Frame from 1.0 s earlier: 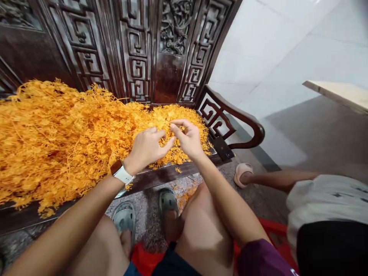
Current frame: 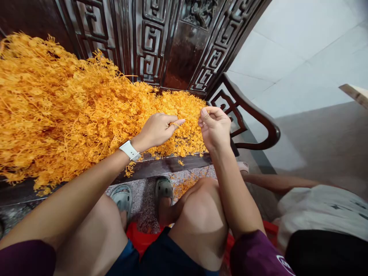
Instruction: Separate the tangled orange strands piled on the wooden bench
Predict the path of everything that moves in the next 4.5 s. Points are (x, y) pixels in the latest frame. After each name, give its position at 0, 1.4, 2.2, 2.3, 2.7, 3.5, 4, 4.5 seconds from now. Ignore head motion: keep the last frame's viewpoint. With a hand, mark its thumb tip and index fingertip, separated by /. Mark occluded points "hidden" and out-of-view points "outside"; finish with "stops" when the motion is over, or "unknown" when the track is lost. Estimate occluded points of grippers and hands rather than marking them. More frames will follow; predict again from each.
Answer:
orange branching plastic sprig: (179, 127) (170, 119) (180, 124) (177, 121) (176, 120) (169, 120) (183, 128) (182, 131)
left hand: (185, 121)/(171, 133) (172, 113)/(175, 115) (185, 113)/(178, 128) (181, 106)/(176, 121) (179, 111)/(171, 122) (173, 105)/(175, 108) (194, 122)/(180, 132) (193, 133)/(187, 139)
right hand: (201, 108)/(205, 111) (223, 99)/(204, 90) (179, 117)/(179, 111) (178, 118)/(179, 114) (176, 117)/(177, 114) (222, 114)/(212, 121) (196, 107)/(198, 104) (183, 126)/(183, 126)

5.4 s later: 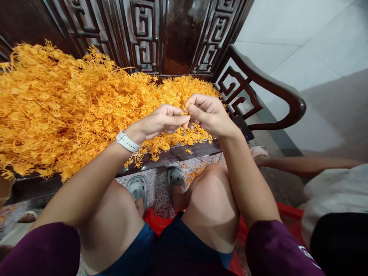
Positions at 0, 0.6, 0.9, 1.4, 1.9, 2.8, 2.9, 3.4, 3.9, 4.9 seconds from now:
orange branching plastic sprig: (184, 119) (160, 108) (155, 94) (174, 86) (171, 89) (181, 110) (180, 114) (174, 134) (166, 120) (169, 100)
small orange plastic floret: hidden hidden hidden hidden hidden hidden hidden (197, 103) (212, 103) hidden
left hand: (193, 117)/(183, 126) (159, 78)/(166, 83) (144, 73)/(151, 68) (186, 98)/(180, 104) (175, 86)/(172, 94) (191, 106)/(178, 113) (190, 107)/(179, 115) (192, 98)/(165, 118) (163, 72)/(161, 100) (158, 67)/(168, 92)
right hand: (188, 106)/(187, 112) (206, 79)/(197, 86) (161, 130)/(164, 119) (187, 83)/(179, 85) (184, 85)/(186, 98) (183, 87)/(191, 98) (184, 89)/(191, 99) (196, 97)/(192, 104) (207, 101)/(203, 101) (188, 78)/(187, 86)

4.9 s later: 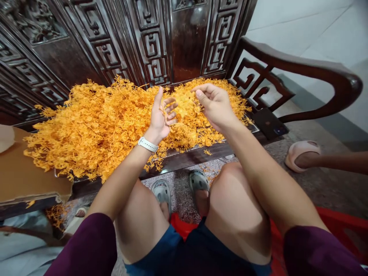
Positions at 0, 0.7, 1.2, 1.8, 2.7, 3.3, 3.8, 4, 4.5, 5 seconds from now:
orange branching plastic sprig: (179, 107) (183, 111) (179, 114) (178, 132) (182, 110) (184, 111) (170, 121) (167, 110) (179, 103) (179, 108)
small orange plastic floret: hidden hidden (190, 108) (203, 114) hidden hidden hidden hidden hidden hidden
small orange plastic floret: hidden hidden hidden hidden hidden (191, 103) (202, 108) (223, 75) hidden hidden
left hand: (166, 83)/(178, 101) (189, 97)/(183, 104) (177, 88)/(180, 109) (165, 83)/(170, 106) (180, 93)/(188, 96) (188, 92)/(183, 103) (170, 92)/(173, 103) (161, 89)/(169, 90) (178, 100)/(178, 88) (178, 100)/(172, 97)
right hand: (193, 86)/(195, 93) (186, 92)/(191, 103) (182, 111)/(188, 109) (197, 108)/(201, 110) (184, 102)/(187, 97) (186, 99)/(194, 99) (202, 107)/(201, 106) (213, 81)/(219, 77) (180, 102)/(184, 102) (184, 99)/(189, 101)

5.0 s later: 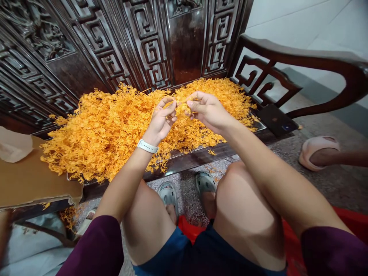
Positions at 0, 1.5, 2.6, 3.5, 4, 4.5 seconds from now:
orange branching plastic sprig: (180, 111) (192, 126) (180, 136) (174, 124) (186, 102) (183, 104)
left hand: (178, 104)/(172, 101) (192, 103)/(195, 113) (178, 110)/(170, 121) (161, 94)/(166, 91) (200, 115)/(193, 109) (180, 97)/(180, 111)
right hand: (183, 102)/(189, 104) (190, 106)/(189, 109) (196, 101)/(206, 103) (179, 126)/(184, 126) (193, 96)/(199, 103) (213, 79)/(204, 101)

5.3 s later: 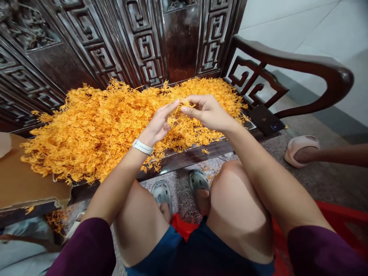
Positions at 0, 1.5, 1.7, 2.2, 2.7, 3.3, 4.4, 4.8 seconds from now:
orange branching plastic sprig: (175, 111) (130, 104) (136, 100) (159, 96) (160, 103) (161, 111) (168, 99) (172, 101)
right hand: (180, 108)/(183, 113) (171, 163)/(168, 163) (182, 105)/(183, 97) (166, 110)/(173, 110) (171, 130)/(181, 134) (178, 139)/(180, 141) (200, 86)/(200, 83) (176, 111)/(184, 113)

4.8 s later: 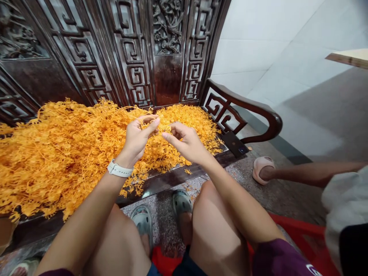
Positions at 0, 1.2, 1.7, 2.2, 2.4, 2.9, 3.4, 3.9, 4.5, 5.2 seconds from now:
orange branching plastic sprig: (158, 125) (154, 124) (154, 131) (138, 129) (149, 127) (146, 135) (146, 136) (139, 119) (154, 132) (162, 134)
left hand: (161, 119)/(158, 117) (156, 120)/(153, 120) (153, 120)/(150, 121) (138, 114)/(137, 114) (151, 116)/(150, 117) (147, 123)/(143, 120) (144, 125)/(137, 119) (141, 107)/(133, 108) (154, 119)/(153, 118) (162, 125)/(164, 130)
right hand: (161, 135)/(168, 136) (173, 126)/(172, 124) (162, 139)/(161, 142) (162, 140)/(167, 113) (159, 144)/(165, 123) (145, 147)/(158, 155) (141, 155)/(164, 158) outside/(147, 253) (162, 133)/(170, 133) (165, 122)/(168, 126)

